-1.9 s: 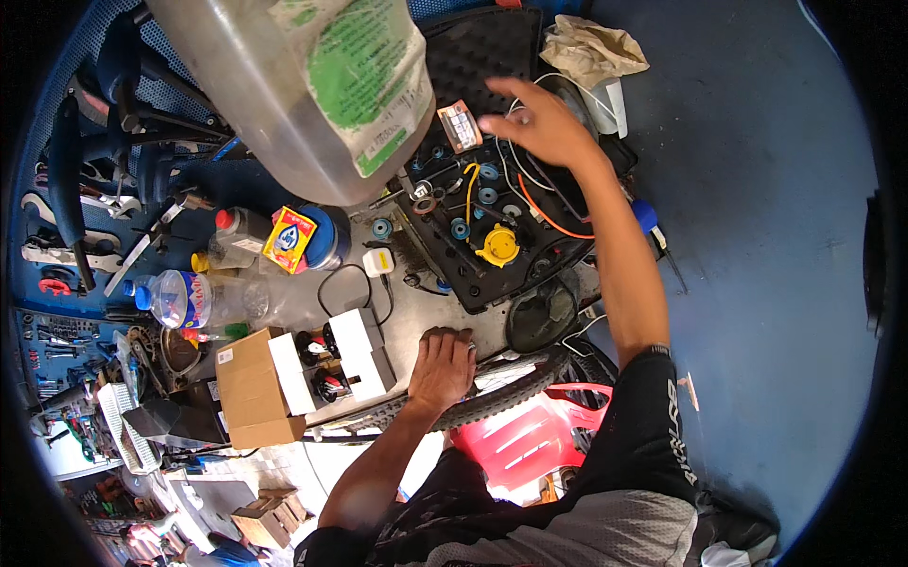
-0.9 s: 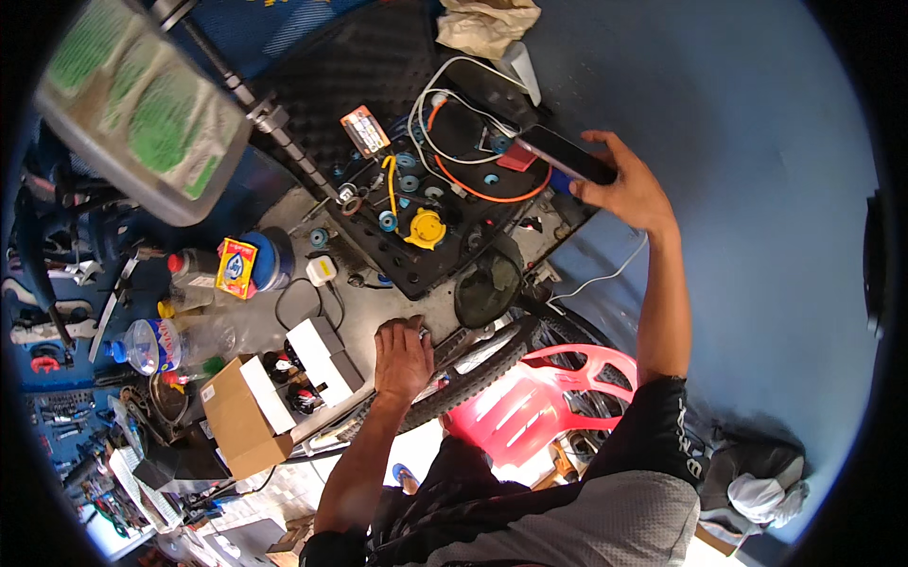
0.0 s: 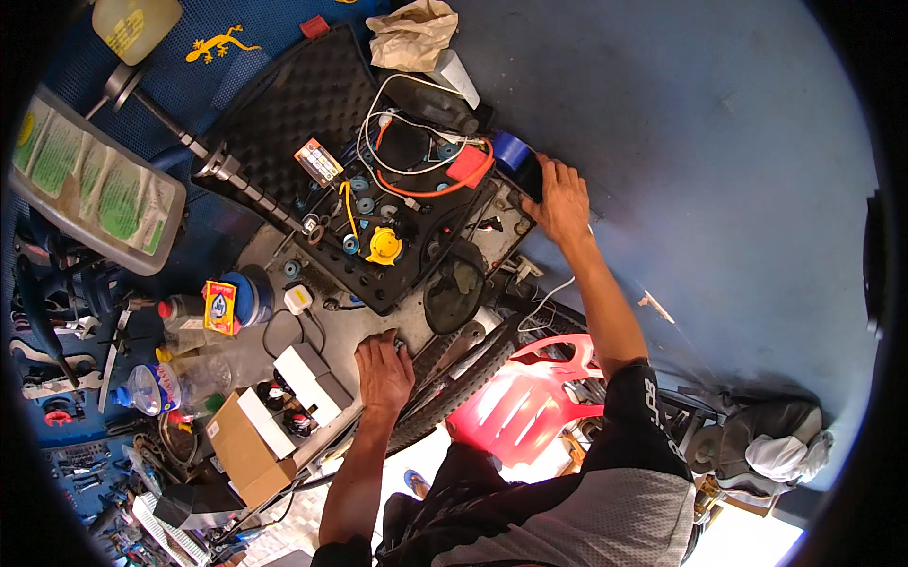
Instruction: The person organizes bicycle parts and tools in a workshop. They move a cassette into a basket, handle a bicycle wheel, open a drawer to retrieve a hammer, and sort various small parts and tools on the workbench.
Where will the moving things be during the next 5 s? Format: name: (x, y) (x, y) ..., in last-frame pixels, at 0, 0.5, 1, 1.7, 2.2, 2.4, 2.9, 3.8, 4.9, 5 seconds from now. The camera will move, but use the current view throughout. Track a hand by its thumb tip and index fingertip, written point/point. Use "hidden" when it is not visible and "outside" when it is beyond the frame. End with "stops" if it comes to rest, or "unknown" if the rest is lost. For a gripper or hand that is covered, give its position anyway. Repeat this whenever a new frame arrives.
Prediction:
small orange and white packet: (318, 162) (318, 162) (318, 162) (315, 164) (329, 269) stops
orange cable: (404, 193) (404, 193) (404, 195) (409, 196) (427, 201) stops
white pedal box: (278, 377) (278, 377) (278, 377) (278, 377) (278, 377) (278, 377) (278, 377) (277, 392) (298, 335) (291, 341)
white pedal box: (297, 420) (297, 420) (297, 420) (297, 420) (297, 420) (297, 420) (297, 420) (294, 426) (335, 393) (321, 415)
left hand: (404, 350)/(392, 331) (408, 353)/(394, 334) (410, 352)/(397, 332) (412, 351)/(399, 330) (414, 350)/(399, 330) (415, 349)/(400, 329) (415, 348)/(401, 331) (424, 409)/(406, 392) (247, 486)/(246, 476) (258, 488)/(256, 480)
right hand: (526, 199)/(542, 154) (448, 179)/(440, 138) (409, 119)/(402, 111) (354, 160)/(350, 149) (399, 222)/(390, 204) (397, 205)/(389, 193) (383, 276)/(361, 246) (328, 402)/(290, 348) (385, 376)/(322, 328) (357, 416)/(292, 377)

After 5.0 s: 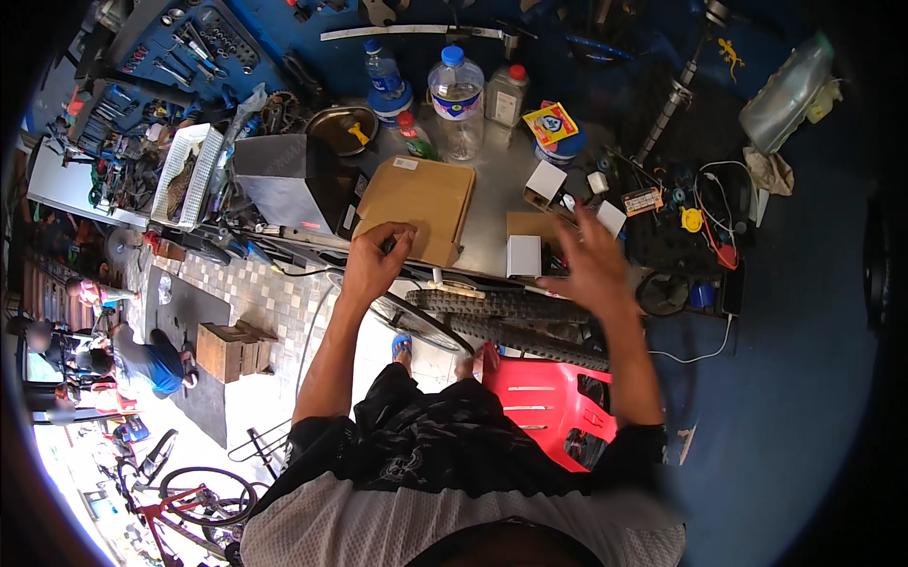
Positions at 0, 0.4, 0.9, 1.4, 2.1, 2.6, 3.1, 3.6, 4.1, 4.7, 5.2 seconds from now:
flat brown cardboard box: (417, 208) (411, 211) (424, 202) (438, 222) (429, 219) stops
black box with red logo: (294, 183) (294, 183) (294, 183) (294, 183) (294, 183) (294, 183) (291, 178) (328, 185) (344, 194) (328, 187) (328, 187)
oval metal tin with yellow brush: (342, 130) (342, 130) (342, 130) (342, 130) (342, 130) (342, 130) (342, 130) (342, 130) (342, 130) (365, 131) (372, 148)
left hand: (407, 236)/(408, 229) (403, 285)/(407, 258) (416, 250)/(411, 238) (449, 272)/(444, 260) (297, 304)/(335, 295) (307, 321)/(299, 291) (301, 248)/(277, 216) (334, 249)/(325, 211) (330, 268)/(333, 226) (332, 134)/(331, 130) (331, 158)/(332, 153)
right hand: (547, 286)/(557, 216) (449, 221)/(445, 192) (483, 152)/(481, 141) (516, 211)/(521, 196) (329, 320)/(327, 303) (359, 245)/(363, 249) (354, 233)/(392, 204) (379, 245)/(424, 232) (415, 267)/(451, 251) (428, 331)/(462, 323) (443, 337)/(469, 333)

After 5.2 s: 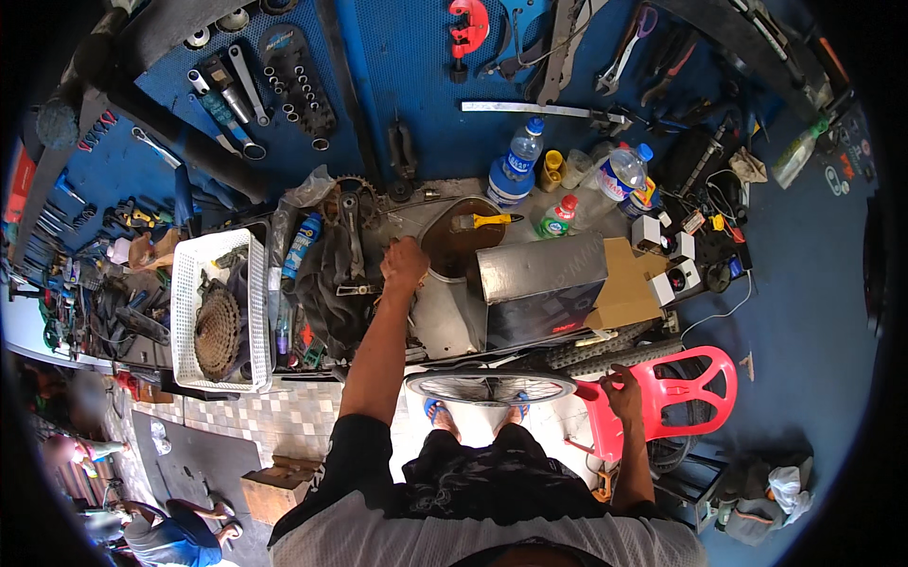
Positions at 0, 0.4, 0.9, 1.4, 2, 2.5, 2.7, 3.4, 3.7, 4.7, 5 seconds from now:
small water bottle with blue label: (522, 152) (522, 152) (524, 156) (512, 136) (542, 157) stops
dark grey rag: (326, 291) (326, 291) (326, 291) (326, 291) (326, 291) (336, 275) (332, 283) (190, 342) (250, 405) (289, 383) (302, 371)
crank arm with chainring: (350, 208) (350, 208) (350, 208) (350, 208) (350, 208) (350, 208) (350, 208) (350, 208) (350, 208) (399, 202) (437, 238)
left hand: (420, 255)/(412, 250) (432, 259)/(417, 250) (520, 203)/(491, 146) (510, 184)/(484, 137) (524, 207)/(496, 154) (351, 279)/(316, 267) (331, 279)/(313, 273) (165, 361)/(147, 335) (218, 411)/(202, 393) (280, 407)/(277, 384) (292, 393)/(290, 371)
right hand: (603, 381)/(613, 368) (600, 382)/(610, 368) (602, 412)/(616, 400) (605, 414)/(619, 403) (606, 422)/(621, 409) (563, 409)/(575, 389) (545, 409)/(558, 387) (532, 406)/(541, 383) (481, 369)/(489, 360) (389, 259)/(411, 270) (410, 285)/(434, 296)

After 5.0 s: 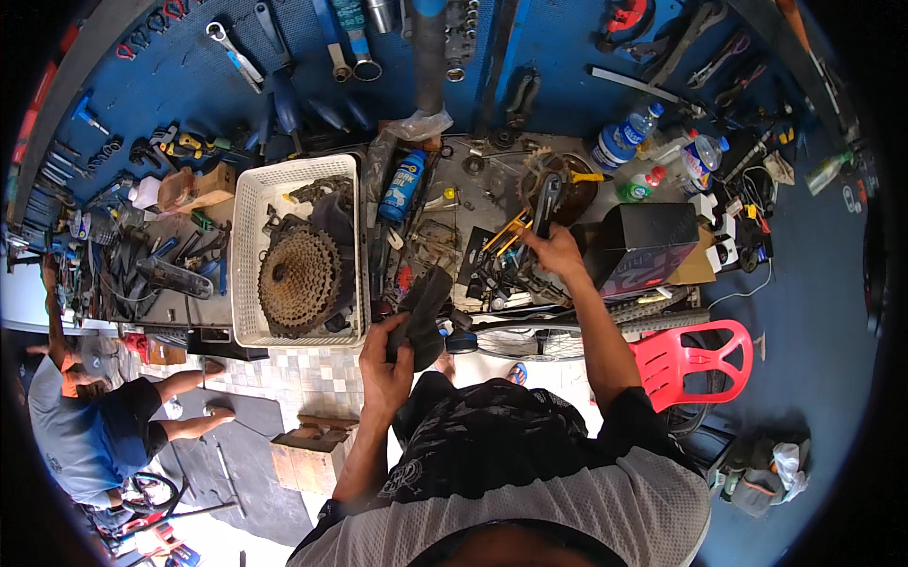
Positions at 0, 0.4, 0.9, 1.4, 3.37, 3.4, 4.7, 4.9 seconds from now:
dark grey rag: (421, 318) (428, 323) (431, 322) (395, 365) (405, 359) (408, 360) (384, 356) (384, 349)
blue spray can: (402, 186) (402, 186) (402, 186) (402, 186) (537, 133) (547, 129) (556, 127) (556, 127)
long clear plastic bag: (402, 136) (402, 136) (402, 136) (402, 136) (402, 136) (402, 136) (424, 155) (443, 145)
left hand: (402, 344)/(400, 318) (405, 348)/(405, 323) (407, 351)/(407, 324) (379, 381)/(373, 358) (391, 360)/(385, 352) (391, 359)/(385, 351) (379, 366)/(370, 356) (377, 361)/(370, 350)
right hand: (518, 230)/(533, 244) (521, 238)/(543, 245) (528, 237)/(552, 242) (537, 238)/(556, 235) (523, 132)/(540, 127) (531, 132)/(550, 127) (493, 118)/(502, 114) (516, 119)/(520, 111)

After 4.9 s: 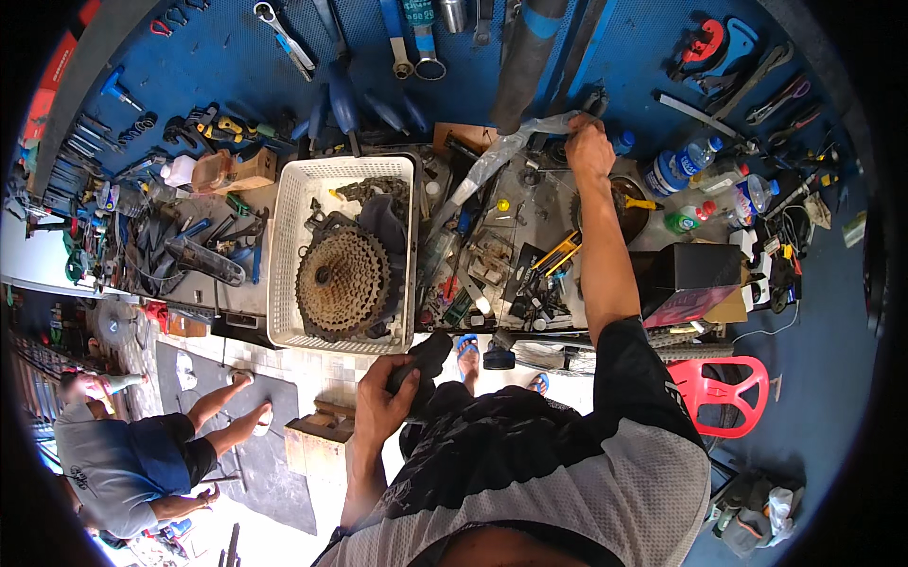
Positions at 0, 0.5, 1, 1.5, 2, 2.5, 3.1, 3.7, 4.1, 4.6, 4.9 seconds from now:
dark grey rag: (424, 364) (434, 361) (418, 384) (440, 425) (457, 423) (464, 394) (434, 366) (425, 366) (435, 365) (428, 376) (440, 367)
long clear plastic bag: (497, 153) (560, 210) stops
teal bottle with purple cap: hidden hidden hidden (474, 283) (529, 269) (545, 271) stops
small brown carton: (463, 137) (463, 137) (463, 137) (463, 137) (463, 137) (463, 137) (463, 137) (463, 137) (458, 142) (470, 127) (549, 124)
left hand: (415, 373)/(407, 360) (424, 373)/(416, 359) (414, 395)/(405, 383) (439, 430)/(428, 423) (460, 428)/(451, 419) (460, 397)/(450, 385) (428, 377)/(419, 366) (419, 377)/(410, 366) (426, 379)/(417, 368) (421, 391)/(412, 379) (431, 384)/(425, 371)
right hand: (573, 135)/(577, 126) (433, 242)/(435, 219) (449, 295)/(438, 271) (469, 245)/(453, 245) (531, 246)/(524, 245) (465, 209)/(467, 194) (521, 201)/(505, 191) (475, 178)/(469, 167) (481, 149)/(482, 139) (486, 124)/(486, 121) (560, 117)/(561, 117)

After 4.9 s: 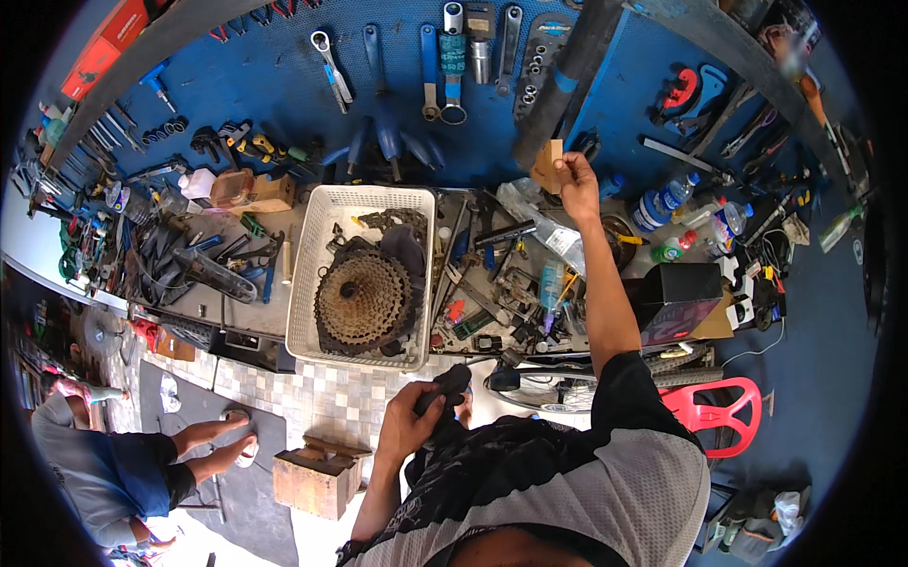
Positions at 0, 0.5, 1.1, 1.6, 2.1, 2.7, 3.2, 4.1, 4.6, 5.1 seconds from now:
dark grey rag: (447, 388) (481, 327) (494, 244) (494, 244) (494, 244) (494, 244) (494, 244) (494, 244) (494, 244) hidden
small brown carton: (548, 166) (512, 206) (512, 206) (512, 206) (512, 206) (512, 206) (512, 206) (512, 206) (512, 206) hidden
bicycle cassette: (363, 296) (363, 296) (363, 296) (363, 296) (357, 287) (292, 224) (287, 206) (391, 302) (391, 302) (511, 292)
dark purple cloth: (404, 248) (404, 248) (404, 248) (404, 248) (404, 248) (327, 241) (313, 249) (355, 241) (355, 241) (462, 226)
white plastic basket: (362, 275) (362, 275) (362, 275) (362, 275) (362, 275) (362, 275) (365, 279) (365, 279) (372, 280) (483, 270)
left hand: (442, 400)/(435, 389) (485, 336)/(473, 302) (483, 370)/(482, 343) (377, 392)/(361, 367) (370, 321)/(373, 268) (279, 226)/(283, 208) (266, 254)/(267, 221) (312, 288)/(305, 266) (301, 294)/(310, 274) (409, 288)/(416, 262)
right hand: (556, 161)/(557, 161) (552, 229)/(554, 217) (530, 231)/(540, 218) (489, 313)/(497, 296) (506, 349)/(515, 332) (435, 320)/(453, 308) (428, 300)/(445, 298) (427, 299)/(440, 306) (435, 274)/(446, 283) (564, 256)/(571, 268)

